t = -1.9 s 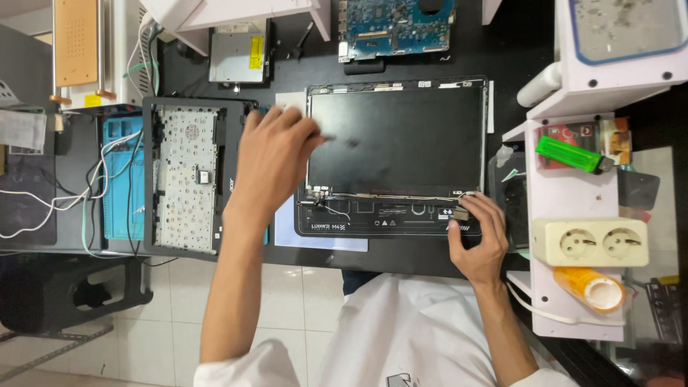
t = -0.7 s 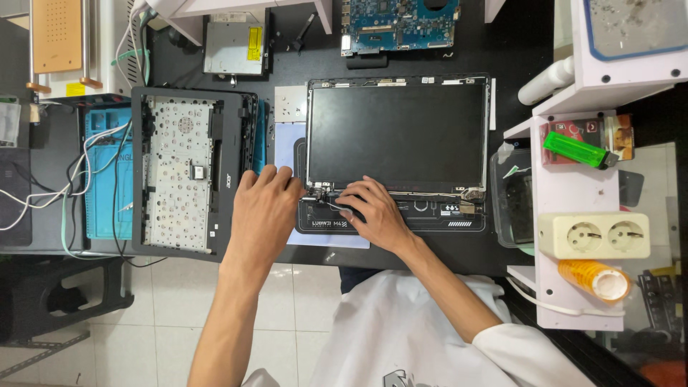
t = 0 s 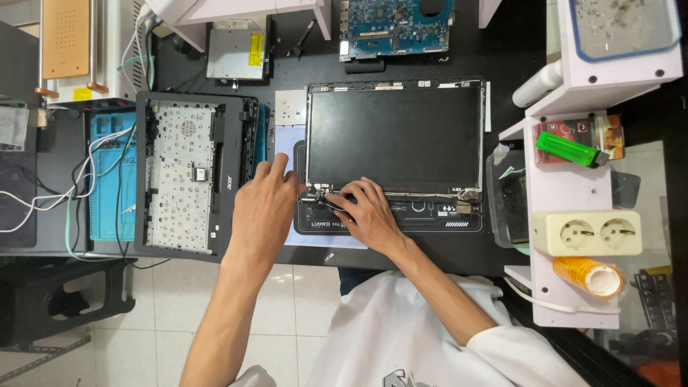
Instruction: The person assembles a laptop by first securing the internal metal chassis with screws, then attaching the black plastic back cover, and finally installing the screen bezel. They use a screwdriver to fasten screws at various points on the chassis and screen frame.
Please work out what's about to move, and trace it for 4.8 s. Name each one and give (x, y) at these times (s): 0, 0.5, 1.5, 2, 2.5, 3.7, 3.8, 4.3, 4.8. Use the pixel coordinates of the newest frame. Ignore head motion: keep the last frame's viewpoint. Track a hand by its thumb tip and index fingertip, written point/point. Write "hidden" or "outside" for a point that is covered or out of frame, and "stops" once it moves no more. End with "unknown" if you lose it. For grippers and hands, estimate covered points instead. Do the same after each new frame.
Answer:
black-handled precision screwdriver: (301, 188) (302, 187) (275, 180) (247, 187) (265, 206) (301, 185) (304, 183) (312, 181) (305, 179)
left hand: (298, 189)/(287, 185) (286, 191)/(288, 180) (260, 182)/(248, 189) (227, 191)/(222, 200) (254, 209)/(249, 209) (297, 183)/(287, 188) (298, 179)/(288, 184) (304, 181)/(298, 187) (300, 181)/(288, 186)
right hand: (337, 213)/(327, 196) (343, 213)/(321, 196) (329, 187)/(324, 166) (302, 128)/(301, 125) (340, 186)/(335, 184) (342, 202)/(329, 192) stops

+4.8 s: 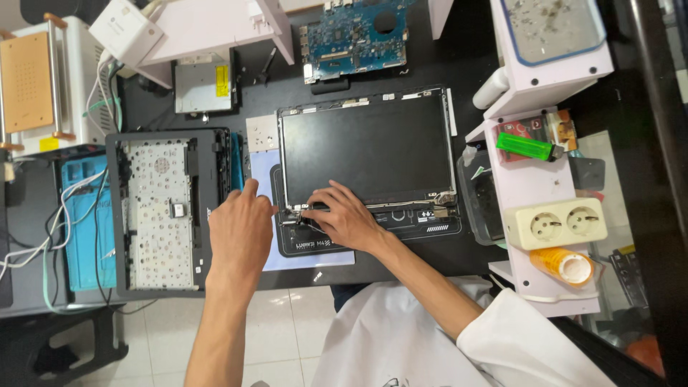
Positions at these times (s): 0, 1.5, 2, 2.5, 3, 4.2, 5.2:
black-handled precision screwdriver: (276, 210) (274, 219) (269, 221) (261, 219) (232, 224) (255, 229) (277, 210)
left hand: (271, 212)/(260, 218) (266, 224)/(259, 223) (264, 223)/(253, 221) (256, 222)/(245, 221) (222, 230)/(211, 237) (249, 233)/(243, 236) (270, 207)/(265, 203)
right hand: (320, 224)/(305, 215) (321, 225)/(304, 215) (315, 218)/(307, 205) (307, 218)/(303, 206) (290, 189)/(290, 186) (311, 225)/(304, 220) (313, 225)/(302, 216)

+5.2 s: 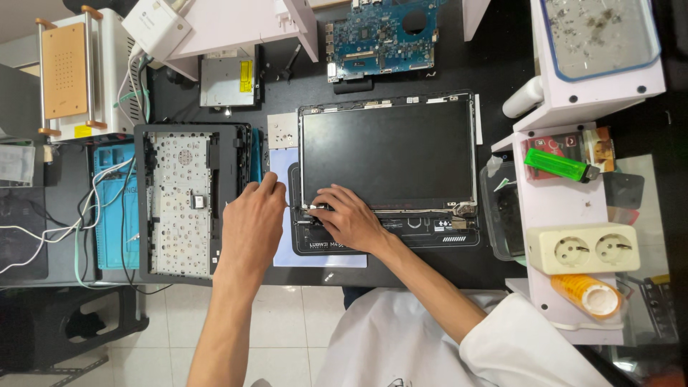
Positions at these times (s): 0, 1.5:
left hand: (279, 203)/(274, 198) (264, 212)/(273, 198)

